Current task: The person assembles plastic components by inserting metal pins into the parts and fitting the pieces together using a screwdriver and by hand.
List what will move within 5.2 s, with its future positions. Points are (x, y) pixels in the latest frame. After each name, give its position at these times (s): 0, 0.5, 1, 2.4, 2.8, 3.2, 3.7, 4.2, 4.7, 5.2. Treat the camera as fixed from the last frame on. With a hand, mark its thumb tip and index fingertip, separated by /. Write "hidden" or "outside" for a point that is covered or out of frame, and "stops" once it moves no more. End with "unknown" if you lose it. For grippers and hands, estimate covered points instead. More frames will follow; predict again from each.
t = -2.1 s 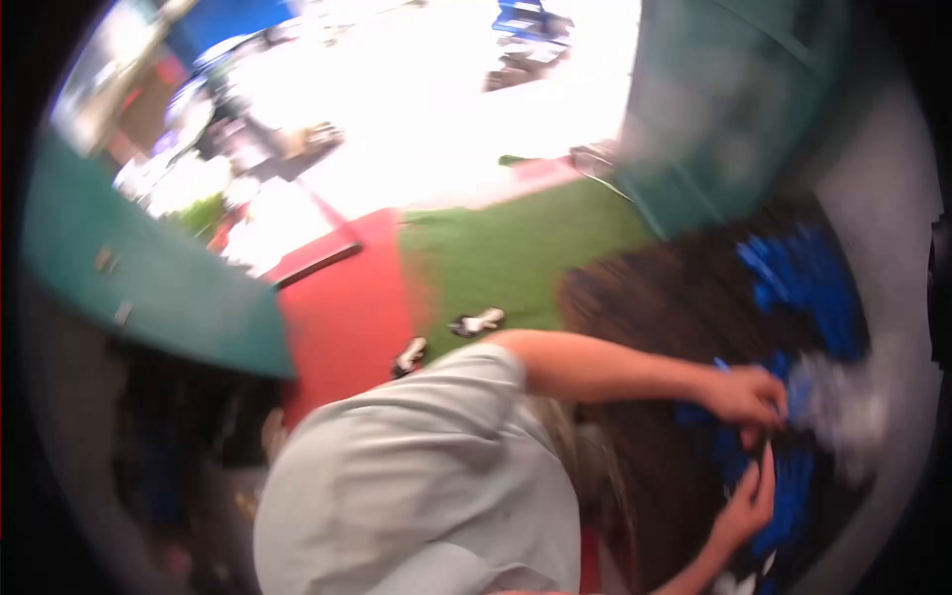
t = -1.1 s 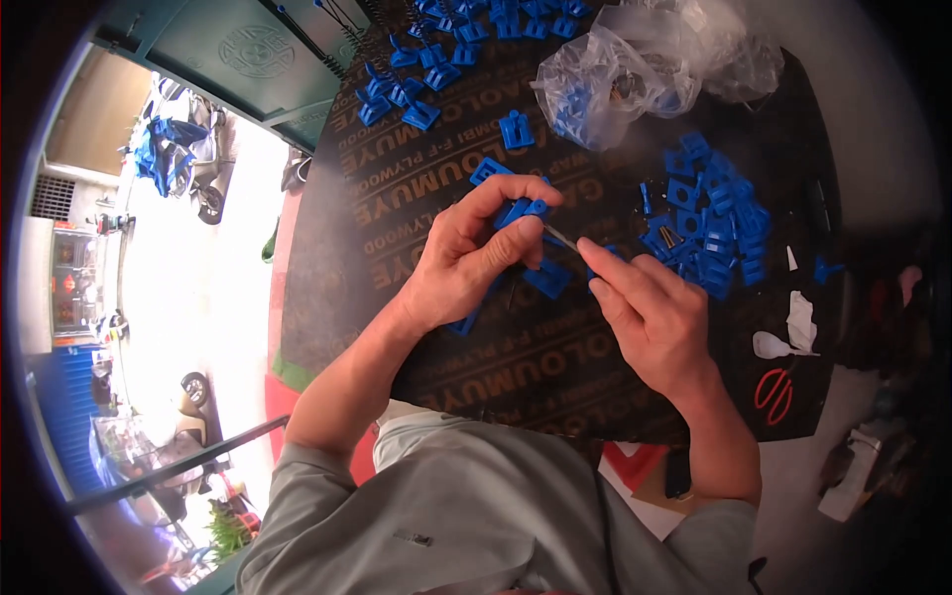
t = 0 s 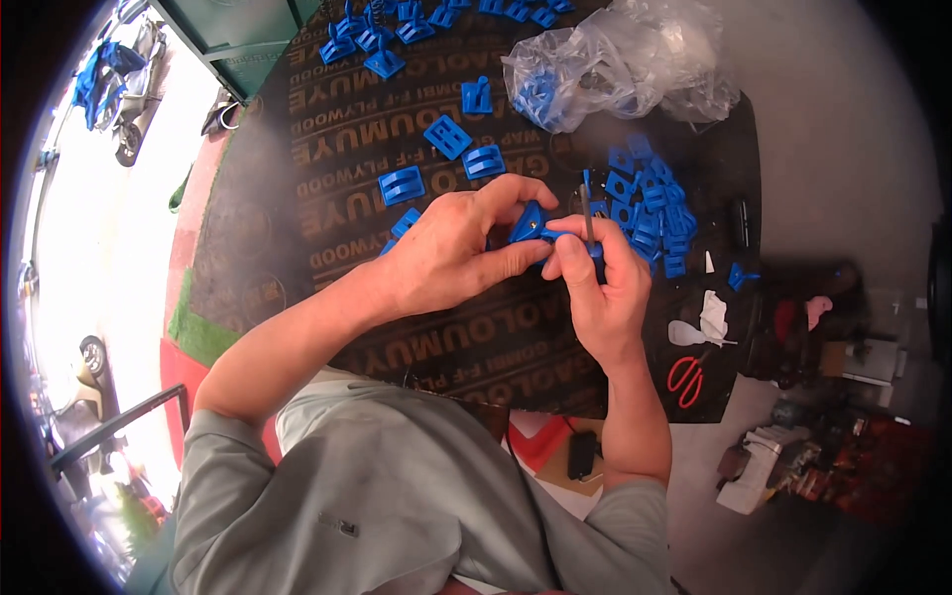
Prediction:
blue-handled screwdriver: (592, 238) (581, 249) (570, 268) (598, 296) (574, 309) (574, 309) (574, 309) hidden hidden hidden
blue plastic bracket with stem: (533, 228) (535, 232) (538, 225) (499, 156) (498, 147) (501, 143) (505, 154) (528, 182) (537, 201) (536, 203)
left hand: (539, 255)/(541, 204) (539, 261)/(550, 220) (549, 251)/(554, 214) (496, 162)/(513, 136) (499, 168)/(513, 130) (505, 165)/(512, 125) (509, 191)/(513, 124) (521, 217)/(532, 153) (541, 227)/(553, 182) (537, 231)/(550, 194)
right hand: (560, 242)/(557, 229) (560, 239)/(567, 226) (550, 247)/(565, 225) (582, 247)/(589, 237) (580, 260)/(597, 248) (484, 381)/(466, 360) outside (530, 209)/(557, 162) (550, 209)/(556, 193) (549, 208)/(554, 199)

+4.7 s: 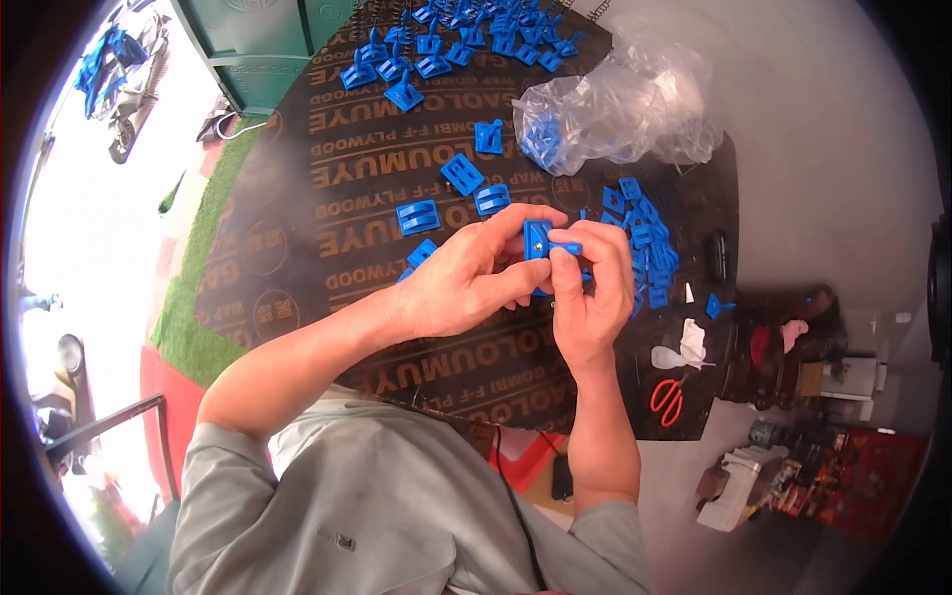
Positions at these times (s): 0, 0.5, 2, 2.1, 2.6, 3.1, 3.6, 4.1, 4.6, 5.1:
blue plastic bracket with stem: (541, 241) (540, 243) (535, 229) (545, 234) (553, 220) (566, 220) (589, 232) (557, 246) (523, 221) (532, 225)
left hand: (546, 265)/(554, 224) (542, 268)/(551, 234) (529, 256)/(544, 200) (538, 261)/(550, 209) (541, 222)/(549, 220) (567, 228)/(551, 233) (573, 223)/(584, 248) (549, 237)/(558, 261) (518, 200)/(519, 227) (521, 205)/(522, 239)
right hand: (553, 249)/(559, 235) (552, 248)/(556, 240) (548, 245)/(557, 227) (553, 250)/(562, 235) (559, 233)/(565, 220) (588, 227)/(590, 215) (594, 230)/(598, 219) (560, 238)/(570, 240) (546, 239)/(549, 223) (531, 248)/(545, 217)

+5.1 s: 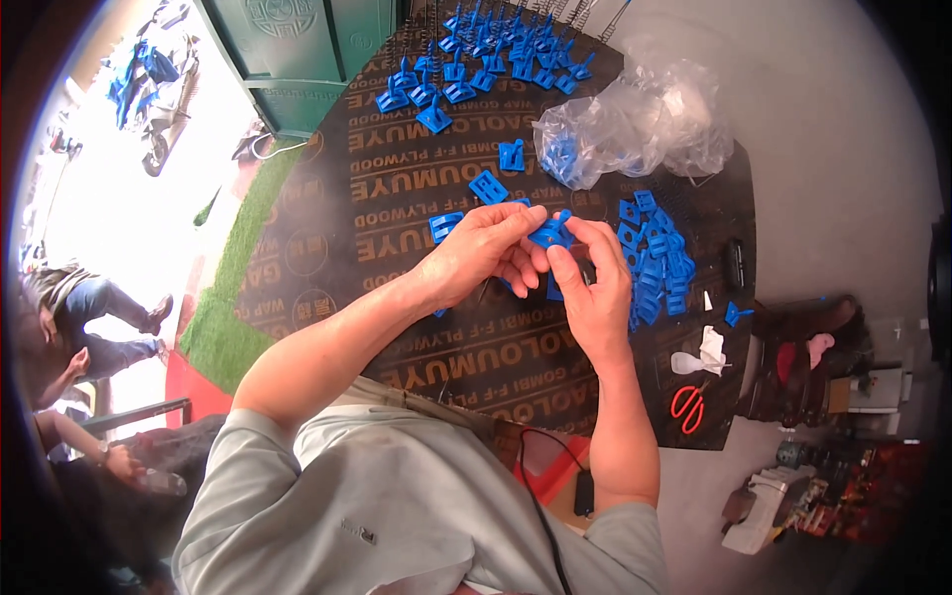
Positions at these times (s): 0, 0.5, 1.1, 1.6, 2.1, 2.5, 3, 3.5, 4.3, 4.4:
blue plastic bracket with stem: (550, 232) (576, 242) (561, 247) (555, 247) (487, 144) (470, 137) (481, 145) stops
left hand: (540, 214)/(542, 246) (567, 252)/(575, 228) (553, 267)/(557, 234) (554, 264)/(555, 231) (493, 164)/(483, 137) (477, 146)/(463, 127) (467, 156)/(469, 128) (451, 166)/(454, 142) (474, 184)/(479, 162) (478, 192)/(492, 163)
right hand: (550, 253)/(562, 225) (584, 249)/(591, 231) (565, 249)/(574, 240) (565, 246)/(574, 240) (594, 231)/(591, 217) (603, 226)/(599, 213) (604, 223)/(600, 211) (643, 213)/(637, 201) (667, 222)/(662, 211) (663, 222)/(658, 211)

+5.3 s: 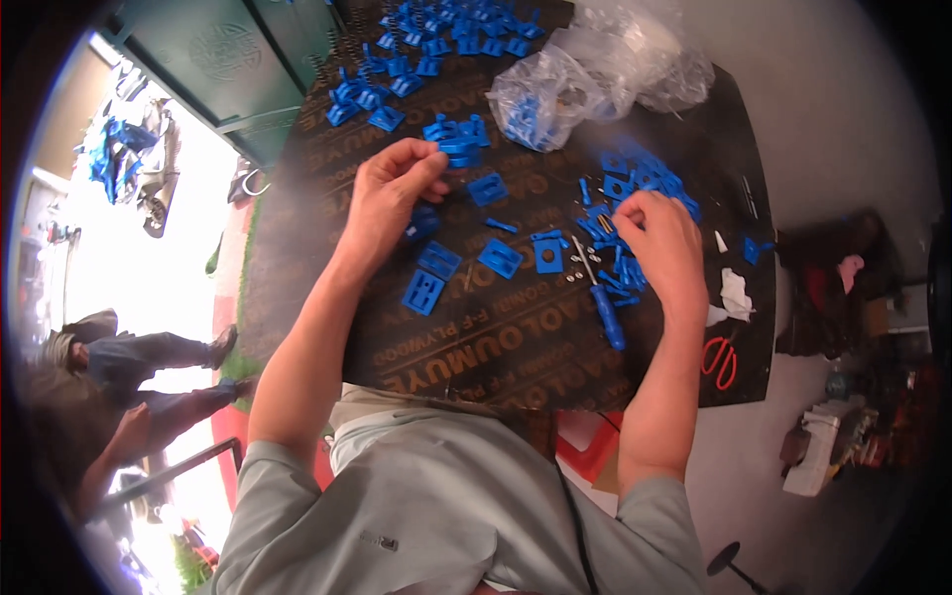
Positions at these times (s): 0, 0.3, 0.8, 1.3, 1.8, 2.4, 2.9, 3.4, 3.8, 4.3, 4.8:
blue slotted plastic bracket: (458, 152) (463, 152) (475, 160) (502, 184) (513, 219) (514, 219) (518, 233) (513, 228) (517, 213) (514, 194) (435, 132)
thin metal pin: hidden hidden hidden (555, 202) (537, 217) (533, 223) (531, 228) (518, 227) (519, 213) (513, 195) hidden
left hand: (440, 154)/(447, 160) (439, 151)/(451, 155) (444, 155)/(466, 149) (476, 177)/(492, 166) (492, 206)/(519, 199) (499, 212)/(519, 183) (503, 216)/(522, 194) (498, 204)/(516, 193) (497, 203)/(518, 192) (491, 191)/(504, 179) (412, 138)/(429, 129)
right hand: (625, 216)/(632, 221) (626, 223)/(631, 226) (607, 199)/(611, 195) (565, 211)/(561, 196) (553, 221)/(552, 207) (550, 224)/(548, 210) (543, 228)/(543, 214) (530, 239)/(532, 217) (533, 241)/(533, 196) (561, 214)/(563, 195) (583, 280)/(593, 275)

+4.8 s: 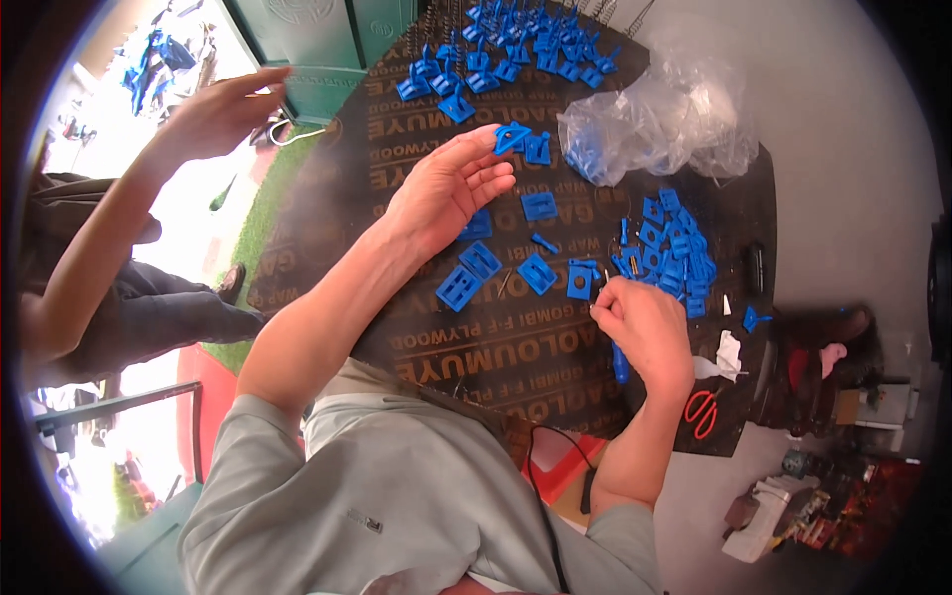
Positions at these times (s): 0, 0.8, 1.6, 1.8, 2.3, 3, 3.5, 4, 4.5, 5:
blue slotted plastic bracket: (510, 138) (534, 158) (571, 213) (579, 227) (583, 242) (588, 235) (578, 238) (577, 237) (577, 230) (572, 227)
left hand: (487, 137)/(501, 133) (511, 159)/(522, 153) (550, 209)/(559, 198) (557, 221)/(568, 210) (565, 229)/(577, 223) (587, 246)/(591, 226) (580, 254)/(578, 227) (580, 257)/(575, 227) (579, 246)/(575, 223) (576, 234)/(574, 223)
right hand: (601, 311)/(611, 309) (596, 303)/(605, 301) (580, 253)/(596, 250) (579, 249)/(595, 246) (587, 252)/(605, 238) (599, 242)/(605, 232) (597, 247)/(595, 237) (595, 247)/(593, 236) stops

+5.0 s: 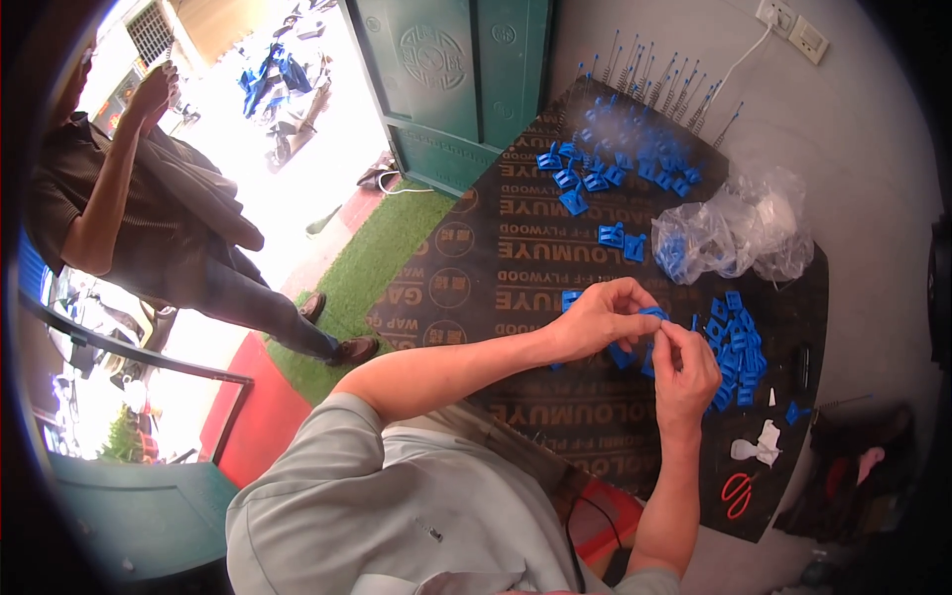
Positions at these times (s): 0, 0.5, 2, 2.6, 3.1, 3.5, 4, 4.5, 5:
left hand: (655, 321)/(653, 313) (655, 319)/(651, 311) (653, 314)/(653, 306) (654, 313)/(654, 307) (653, 314)/(652, 307) (653, 314)/(652, 307) (653, 315)/(654, 308) (645, 303)/(646, 305) (650, 310)/(653, 312)
right hand: (662, 333)/(668, 327) (660, 334)/(667, 331) (662, 332)/(669, 331) (664, 331)/(671, 330) (664, 331)/(671, 331) (664, 332)/(671, 331) (666, 332)/(671, 332) (674, 328)/(678, 319) (666, 325)/(658, 310)

